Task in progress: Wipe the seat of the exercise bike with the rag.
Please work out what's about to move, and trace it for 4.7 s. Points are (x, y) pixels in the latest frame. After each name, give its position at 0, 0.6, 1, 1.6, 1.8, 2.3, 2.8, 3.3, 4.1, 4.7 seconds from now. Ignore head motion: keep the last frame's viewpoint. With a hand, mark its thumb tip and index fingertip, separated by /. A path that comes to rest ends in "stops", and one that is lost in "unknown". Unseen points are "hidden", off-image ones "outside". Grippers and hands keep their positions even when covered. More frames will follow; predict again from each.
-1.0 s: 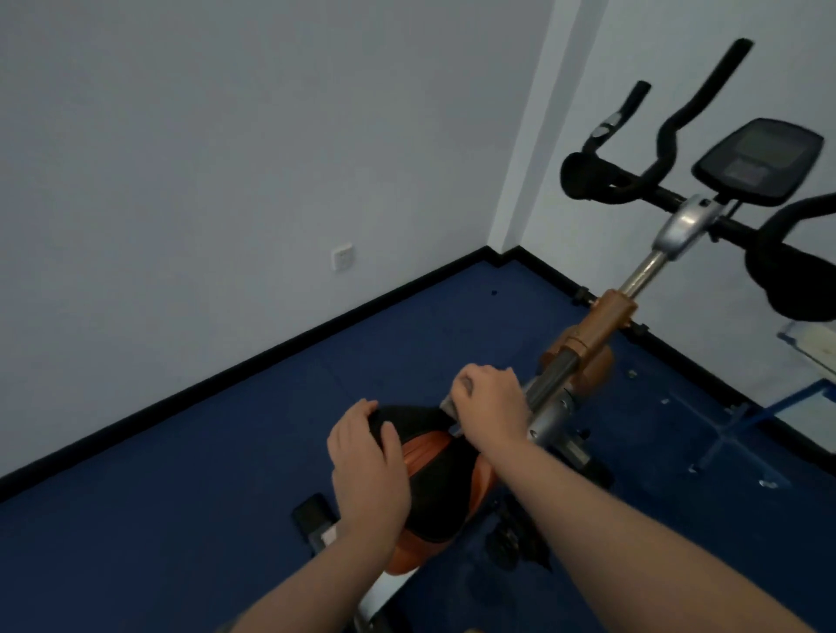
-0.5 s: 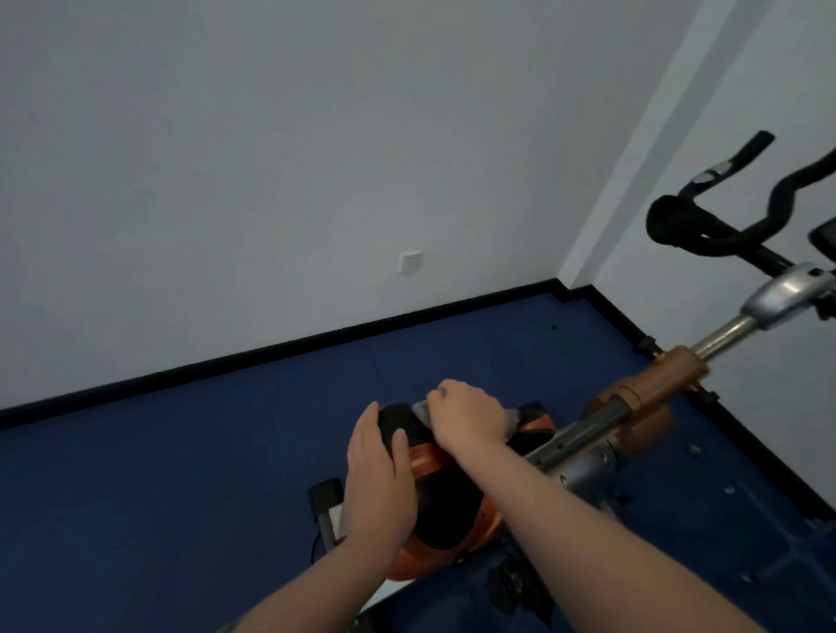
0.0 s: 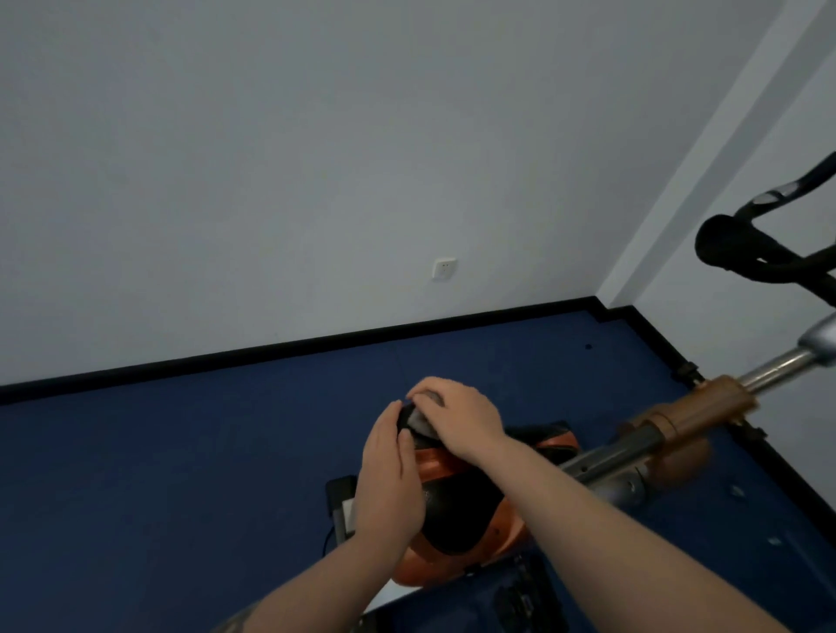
gray rag: (423, 416) (535, 433) (551, 442) (508, 445) (473, 435) (463, 439) (456, 482) (483, 463) (483, 425) (489, 452)
left hand: (404, 427)/(403, 397) (442, 402)/(447, 403) (444, 406)/(449, 400) (435, 412)/(448, 400) (428, 410)/(447, 401) (420, 426)/(443, 404) (425, 422)/(446, 408) (454, 406)/(464, 409) (442, 399)/(458, 408) (419, 414)/(445, 399)
right hand: (416, 393)/(407, 399) (471, 431)/(464, 415) (485, 432)/(485, 412) (518, 431)/(533, 404) (482, 424)/(505, 401) (450, 439)/(478, 410) (444, 467)/(502, 455) (477, 454)/(540, 458) (487, 405)/(491, 390) (494, 443)/(519, 421)

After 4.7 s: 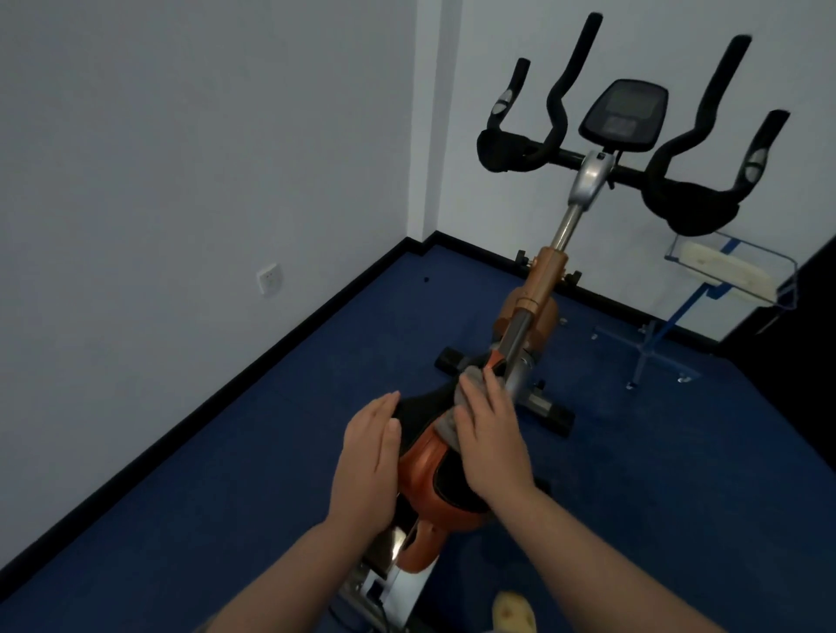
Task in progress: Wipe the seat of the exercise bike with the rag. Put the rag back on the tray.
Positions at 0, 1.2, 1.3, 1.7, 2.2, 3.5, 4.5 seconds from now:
gray rag: (458, 409) (403, 395) (406, 388) (426, 352) (522, 353) outside outside
left hand: (393, 422)/(398, 393) (423, 354)/(427, 352) (419, 350)/(410, 343) (403, 314)/(393, 316) (520, 390)/(544, 362) outside outside
right hand: (460, 399)/(462, 368) (421, 367)/(414, 342) (425, 360)/(436, 363) (448, 310)/(453, 331) (539, 331)/(525, 348) outside outside

